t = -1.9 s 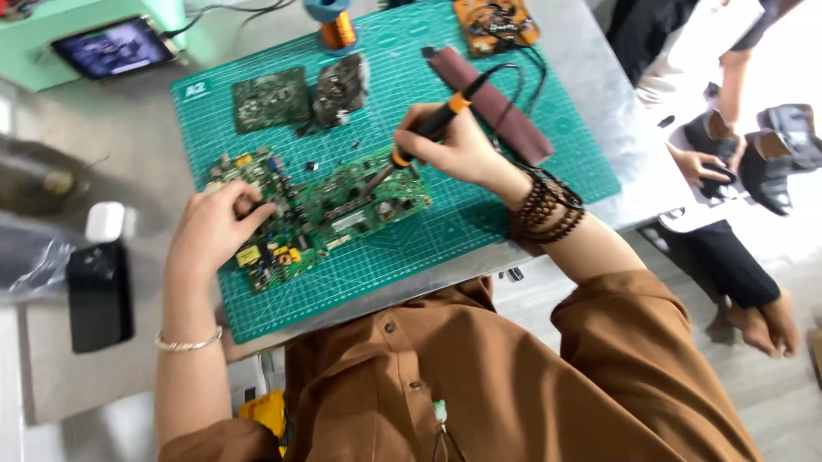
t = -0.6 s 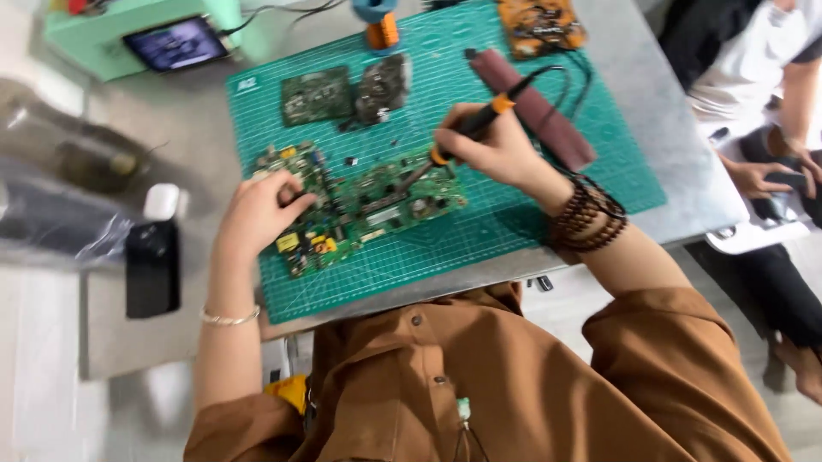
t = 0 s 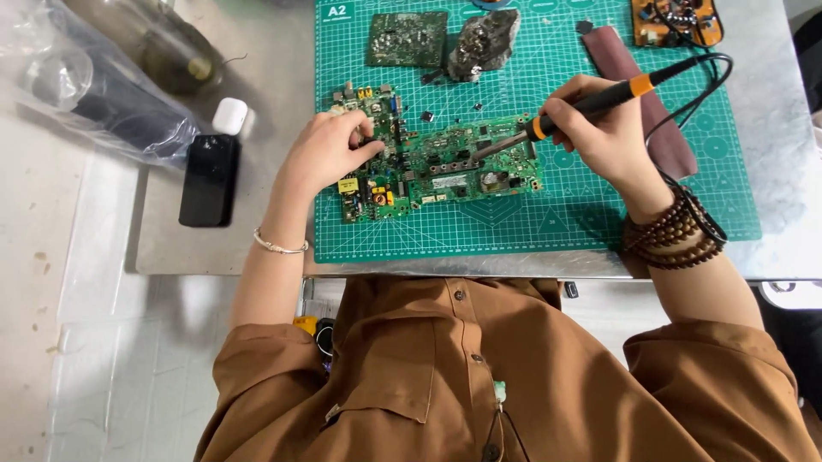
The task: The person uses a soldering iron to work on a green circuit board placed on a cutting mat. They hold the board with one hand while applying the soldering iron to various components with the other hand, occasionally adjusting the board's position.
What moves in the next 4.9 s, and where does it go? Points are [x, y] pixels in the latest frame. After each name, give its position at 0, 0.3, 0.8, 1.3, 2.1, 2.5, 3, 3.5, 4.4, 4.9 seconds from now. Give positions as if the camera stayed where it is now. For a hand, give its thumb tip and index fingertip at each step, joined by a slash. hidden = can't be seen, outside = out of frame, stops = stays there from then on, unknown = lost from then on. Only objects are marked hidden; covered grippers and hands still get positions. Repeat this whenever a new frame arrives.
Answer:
black and orange soldering iron: [569, 113] [561, 114] [559, 114] [561, 113] [550, 120] [554, 106] [554, 107] [555, 106] [557, 108] [542, 122]
right hand: [545, 101]/[548, 115] [538, 100]/[542, 113] [542, 97]/[543, 112] [542, 97]/[544, 113] [532, 104]/[532, 118] [535, 91]/[536, 111] [538, 89]/[538, 111] [539, 89]/[541, 111] [540, 89]/[542, 110] [524, 109]/[521, 120]

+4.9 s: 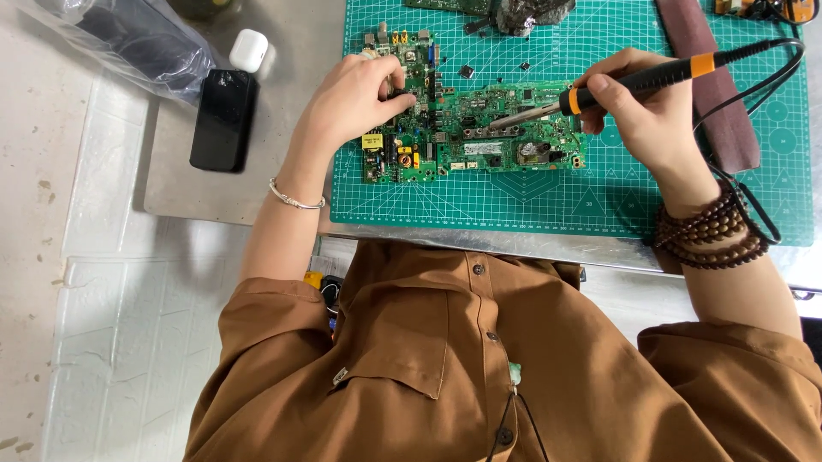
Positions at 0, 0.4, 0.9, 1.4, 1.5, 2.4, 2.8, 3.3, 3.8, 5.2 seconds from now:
black and orange soldering iron: [609, 91] [606, 99] [604, 102] [604, 102] [604, 102] [604, 101] [605, 101] [607, 102] [593, 108] [605, 108]
right hand: [591, 72]/[583, 86] [585, 84]/[580, 93] [584, 86]/[578, 96] [585, 85]/[576, 94] [585, 85]/[575, 94] [582, 89]/[579, 96] [588, 82]/[580, 94] [591, 81]/[581, 95] [581, 87]/[572, 99] [590, 84]/[578, 100]

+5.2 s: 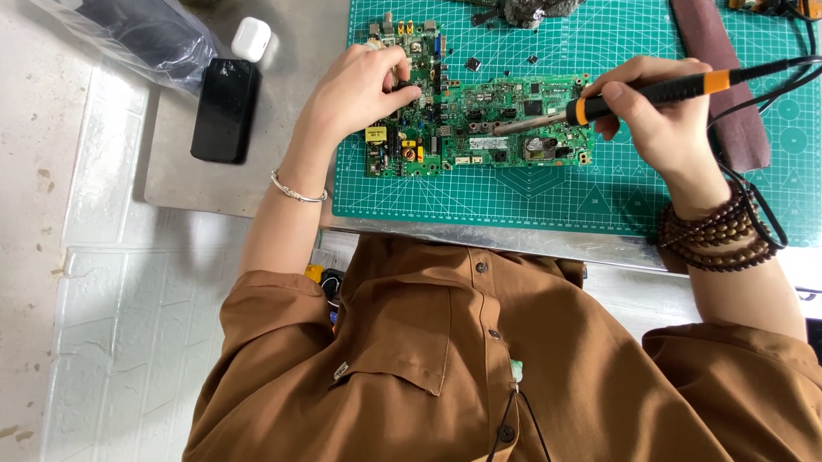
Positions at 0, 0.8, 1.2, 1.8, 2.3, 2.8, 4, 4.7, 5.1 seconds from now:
black and orange soldering iron: [616, 103] [605, 125] [640, 104] [675, 89] [601, 131] [577, 177] [545, 213] [592, 162] [685, 116]
left hand: [417, 91]/[402, 86] [416, 90]/[401, 86] [420, 77]/[408, 54] [488, 134]/[485, 117] [475, 132]/[488, 90] [475, 136]/[484, 108] [475, 135]/[481, 120] [477, 135]/[482, 122] [488, 129]/[483, 120]
right hand: [601, 77]/[589, 94] [591, 109]/[587, 118] [631, 81]/[624, 93] [665, 54]/[651, 71] [587, 115]/[586, 123] [560, 161]/[564, 169] [523, 205]/[543, 197] [579, 146]/[582, 161] [674, 93]/[660, 105]

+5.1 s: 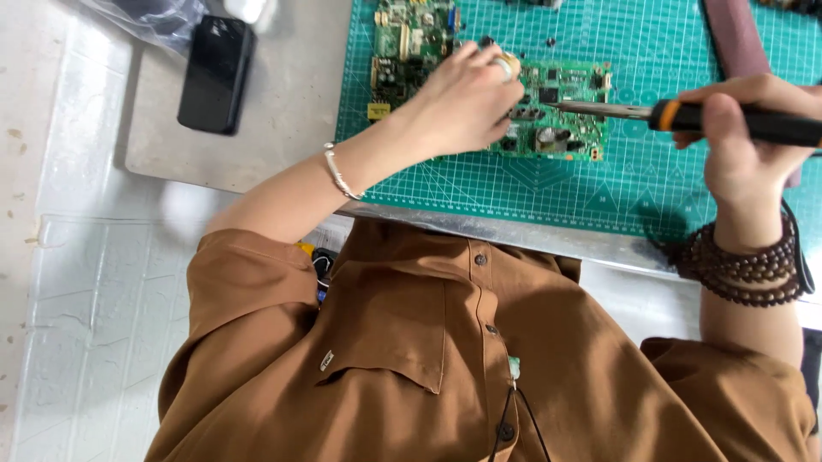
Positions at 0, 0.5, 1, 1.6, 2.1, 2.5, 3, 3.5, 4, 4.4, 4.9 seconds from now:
black and orange soldering iron: [713, 119] [746, 110] [748, 108] [746, 106] [751, 106] [780, 106] [756, 120] [737, 126] [739, 131] [736, 135] [736, 138]
green circuit board with a row of jacks and white label: [533, 109] [534, 107] [536, 109] [540, 112] [545, 109] [566, 80] [587, 87] [596, 94] [595, 97] [594, 102] [592, 105]
left hand: [502, 117]/[497, 107] [485, 88]/[483, 115] [508, 117]/[504, 94] [501, 122]/[504, 106] [515, 116]/[513, 107] [527, 92]/[523, 87] [527, 98]/[521, 94] [529, 93]/[542, 73] [522, 104]/[538, 65] [521, 98]/[543, 65] [530, 109]/[554, 52]
right hand: [706, 94]/[687, 105] [759, 83]/[721, 96] [760, 83]/[720, 95] [757, 75]/[720, 92] [763, 76]/[724, 92] [817, 75]/[759, 89] [776, 91]/[728, 103] [747, 99]/[710, 108] [749, 103]/[714, 111] [749, 109]/[718, 119] [748, 112]/[720, 120]

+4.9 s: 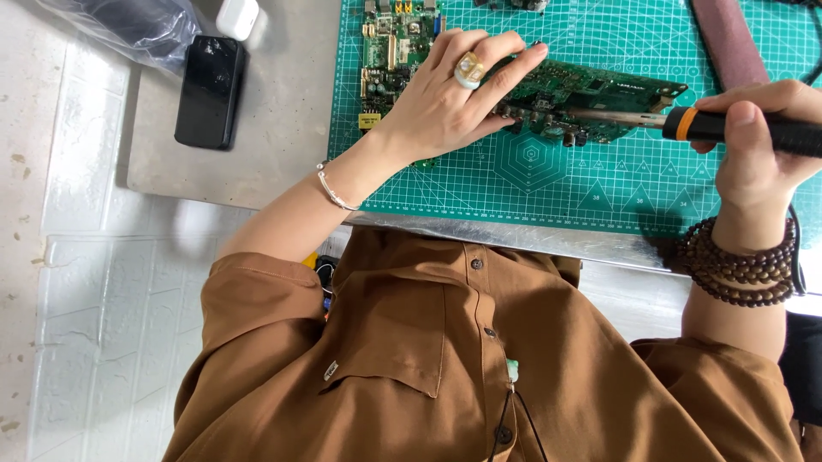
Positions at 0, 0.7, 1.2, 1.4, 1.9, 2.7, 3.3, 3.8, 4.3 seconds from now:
black and orange soldering iron: [727, 128] [726, 119] [705, 121] [691, 120] [654, 127] [641, 133] [629, 150] [635, 143] [635, 133]
green circuit board with a row of jacks and white label: [579, 103] [547, 101] [539, 109] [536, 111] [536, 111] [535, 113] [535, 112] [537, 113] [534, 106]
left hand: [520, 108]/[537, 51] [524, 131]/[518, 39] [513, 136]/[512, 54] [493, 133]/[513, 71] [483, 122]/[505, 97] [484, 129]/[501, 98] [484, 126]/[500, 98] [485, 127]/[500, 100] [489, 121]/[504, 86]
right hand: [737, 102]/[710, 111] [736, 92]/[704, 105] [708, 88]/[682, 103] [693, 85]/[675, 103] [647, 101]/[638, 114] [632, 108]/[622, 118] [619, 127]/[609, 138] [627, 120]/[613, 128] [621, 116]/[610, 114]

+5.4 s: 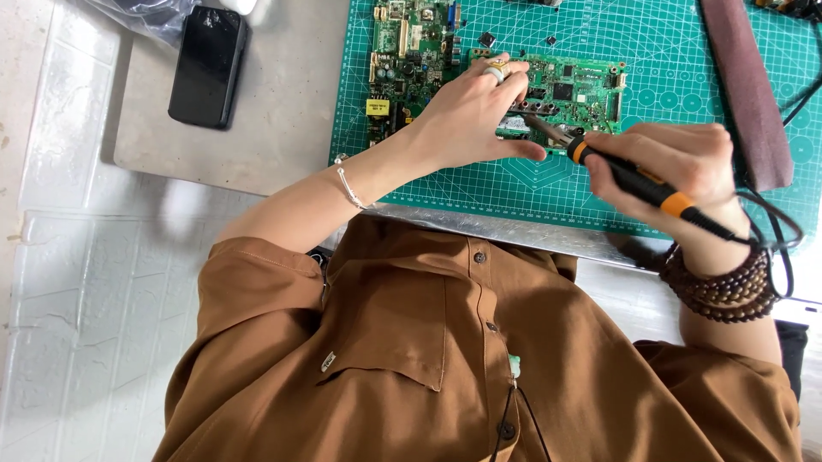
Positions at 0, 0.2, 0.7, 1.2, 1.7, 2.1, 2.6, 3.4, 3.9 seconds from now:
black and orange soldering iron: [606, 167] [594, 183] [571, 202] [566, 202] [560, 205] [584, 192] [590, 188] [587, 200] [687, 162]
left hand: [542, 162]/[506, 111] [539, 159]/[512, 101] [527, 160]/[511, 105] [527, 162]/[511, 106] [526, 161]/[523, 71] [526, 163]/[518, 88] [500, 154]/[497, 47] [495, 63]/[497, 8] [458, 7]/outside
right hand: [589, 153]/[584, 145] [579, 169]/[577, 162] [558, 189]/[562, 182] [556, 188]/[561, 183] [549, 190]/[554, 185] [572, 178]/[573, 175] [576, 172]/[575, 166] [576, 187]/[578, 176] [680, 136]/[671, 130]

